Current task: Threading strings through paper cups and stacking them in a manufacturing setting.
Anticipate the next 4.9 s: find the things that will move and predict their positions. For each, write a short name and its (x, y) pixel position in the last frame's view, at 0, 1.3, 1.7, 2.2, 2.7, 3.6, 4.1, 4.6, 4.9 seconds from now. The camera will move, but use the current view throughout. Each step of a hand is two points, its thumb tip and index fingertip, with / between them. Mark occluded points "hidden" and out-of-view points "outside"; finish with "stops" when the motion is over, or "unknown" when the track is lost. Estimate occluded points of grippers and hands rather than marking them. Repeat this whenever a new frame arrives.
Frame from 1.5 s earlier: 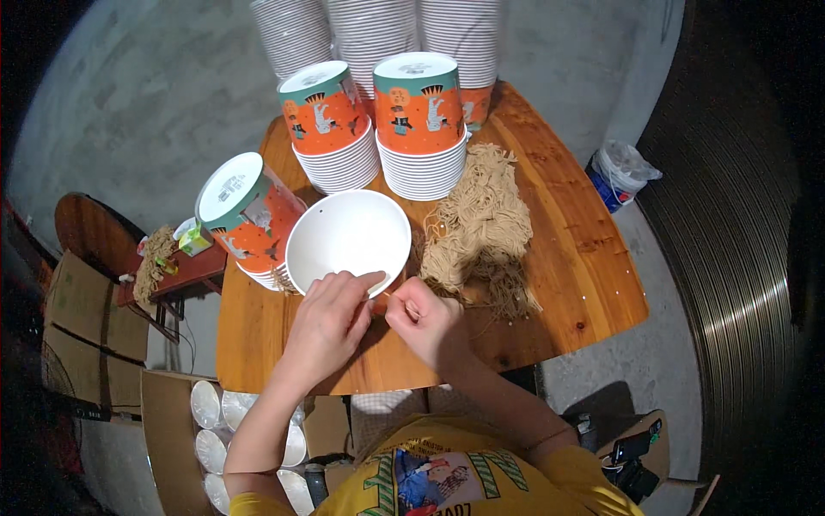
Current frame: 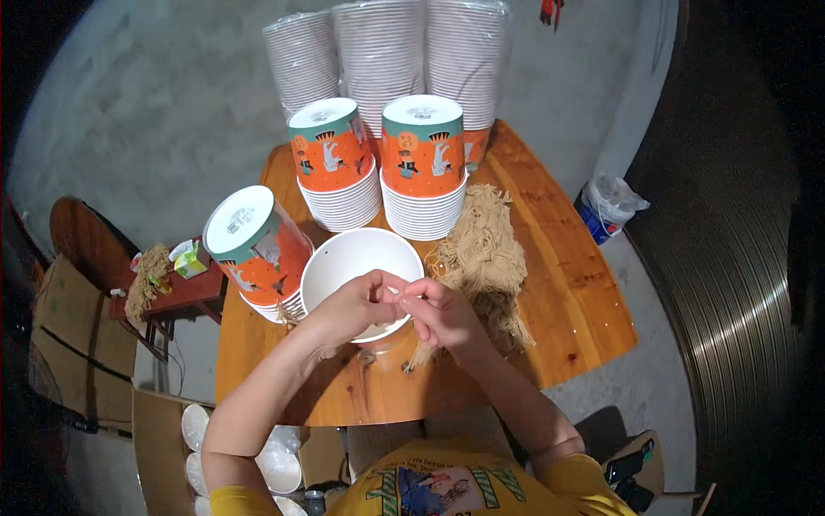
single tan twine string: (397, 297) (428, 296) (421, 322) (417, 304) (419, 303) stops
left hand: (400, 309)/(404, 291) (414, 302)/(415, 307) (410, 299)/(413, 295) (407, 305)/(407, 288) (404, 310)/(405, 300) (404, 307)/(398, 293) (406, 311)/(404, 277) stops
right hand: (401, 300)/(402, 306) (425, 312)/(432, 308) (408, 317)/(415, 314) (420, 309)/(423, 292) (412, 310)/(419, 303) (413, 314)/(418, 310) (425, 308)/(430, 303) (421, 299)/(420, 299) (425, 309)/(428, 297)

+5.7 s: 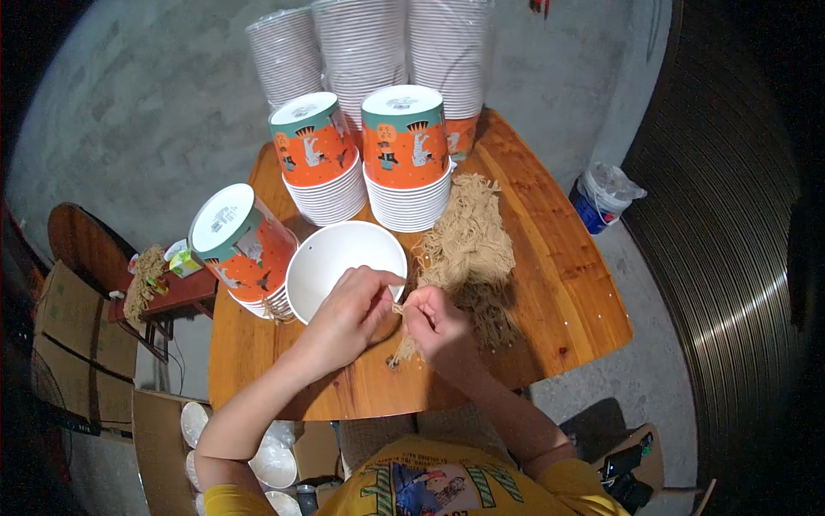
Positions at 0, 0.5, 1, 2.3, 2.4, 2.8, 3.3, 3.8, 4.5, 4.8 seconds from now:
single tan twine string: (398, 310) (395, 318) (400, 319) (397, 336) (393, 336) (389, 335) (392, 334) (391, 328) (394, 329) (398, 315)
left hand: (388, 305)/(396, 276) (386, 311)/(389, 299) (396, 307)/(392, 302) (392, 342)/(407, 343) (388, 335)/(401, 336) (379, 333)/(394, 332) (384, 331)/(394, 335) (386, 331)/(389, 338) (386, 334)/(393, 334) (364, 331)/(359, 318)
right hand: (406, 311)/(407, 310) (398, 323)/(394, 326) (401, 312)/(400, 311) (408, 349)/(402, 361) (403, 351)/(399, 366) (400, 353)/(400, 348) (395, 362)/(400, 356) (402, 354)/(401, 360) (405, 332)/(407, 333) (412, 320)/(412, 322)

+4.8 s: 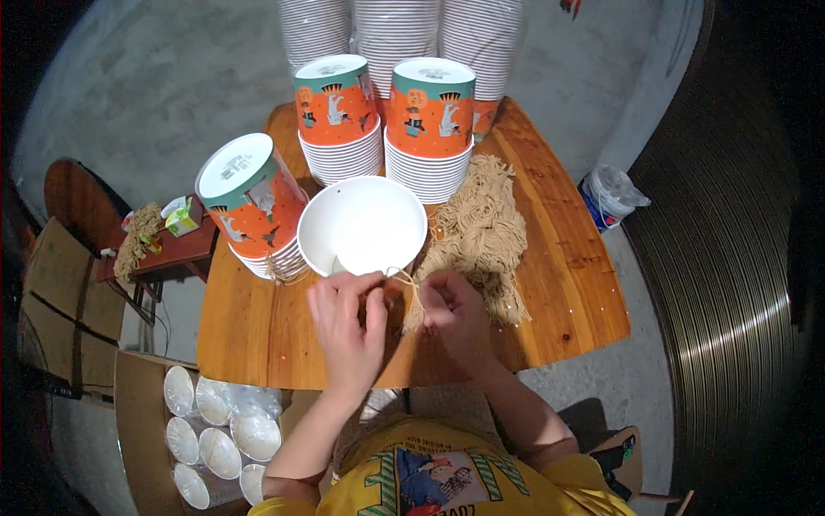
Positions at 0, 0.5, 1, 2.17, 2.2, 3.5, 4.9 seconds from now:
single tan twine string: (410, 283) (406, 272) (401, 263) (405, 256) (405, 256) (400, 268) (404, 283)
left hand: (376, 295)/(373, 280) (372, 265)/(378, 255) (383, 258)/(380, 263) (381, 257)/(379, 250) (384, 262)/(384, 255) (389, 273)/(388, 277) (395, 277)/(389, 289)
right hand: (425, 289)/(424, 291) (422, 281)/(424, 285) (418, 263)/(421, 261) (422, 258)/(423, 259) (422, 258)/(424, 259) (411, 277)/(412, 260) (414, 286)/(421, 280)

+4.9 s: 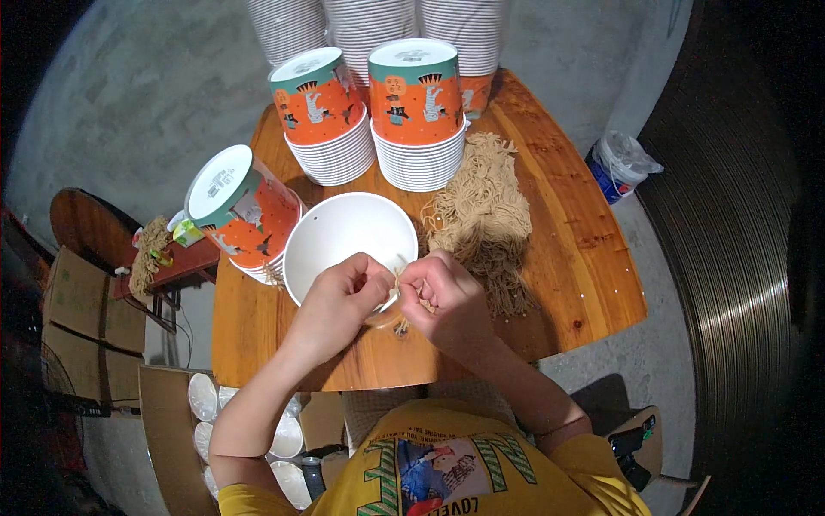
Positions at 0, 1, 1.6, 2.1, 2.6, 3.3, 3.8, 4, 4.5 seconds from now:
single tan twine string: (397, 284) (400, 290) (411, 295) (405, 296) (398, 304) stops
left hand: (387, 279)/(383, 290) (392, 288)/(382, 282) (406, 312)/(399, 298) (396, 308)/(393, 297) (388, 311)/(384, 303) stops
right hand: (409, 286)/(414, 280) (412, 290)/(421, 279) (418, 301)/(421, 295) (413, 303)/(416, 298) (408, 303)/(411, 301) (410, 300)/(412, 298) (407, 310)/(413, 306) stops

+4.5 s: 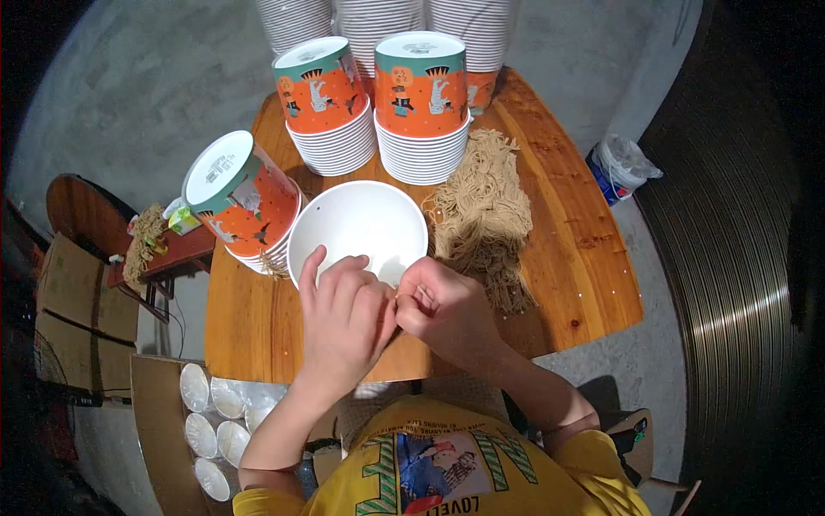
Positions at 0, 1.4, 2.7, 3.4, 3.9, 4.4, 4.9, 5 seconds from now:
right hand: (405, 301)/(412, 295) (404, 294)/(409, 294) (403, 294)/(408, 294) (412, 290)/(415, 293) (411, 288)/(414, 291) (407, 290)/(409, 291) stops

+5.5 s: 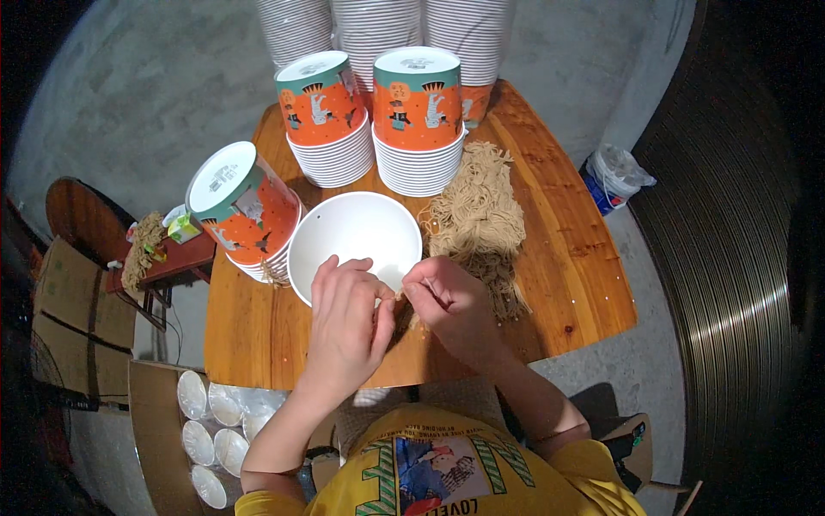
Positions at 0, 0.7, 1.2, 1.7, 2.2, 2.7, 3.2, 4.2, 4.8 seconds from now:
single tan twine string: (398, 295) (398, 299) (394, 301) (398, 305) (385, 296) (383, 260) (402, 284) (371, 281) (389, 274)
left hand: (386, 302)/(383, 293) (386, 305)/(383, 290) (390, 307)/(392, 294) (373, 321)/(375, 315) (333, 299)/(328, 295) (377, 272)/(388, 256) (381, 301)/(406, 281) (274, 280)/(269, 275) (372, 282)/(369, 278)
right hand: (412, 287)/(411, 285) (409, 291)/(409, 291) (411, 298)/(408, 298) (417, 299)/(420, 301) (412, 307)/(421, 301) (406, 276)/(404, 267) (416, 289)/(409, 281) (402, 290)/(399, 289) (406, 286)/(401, 270)

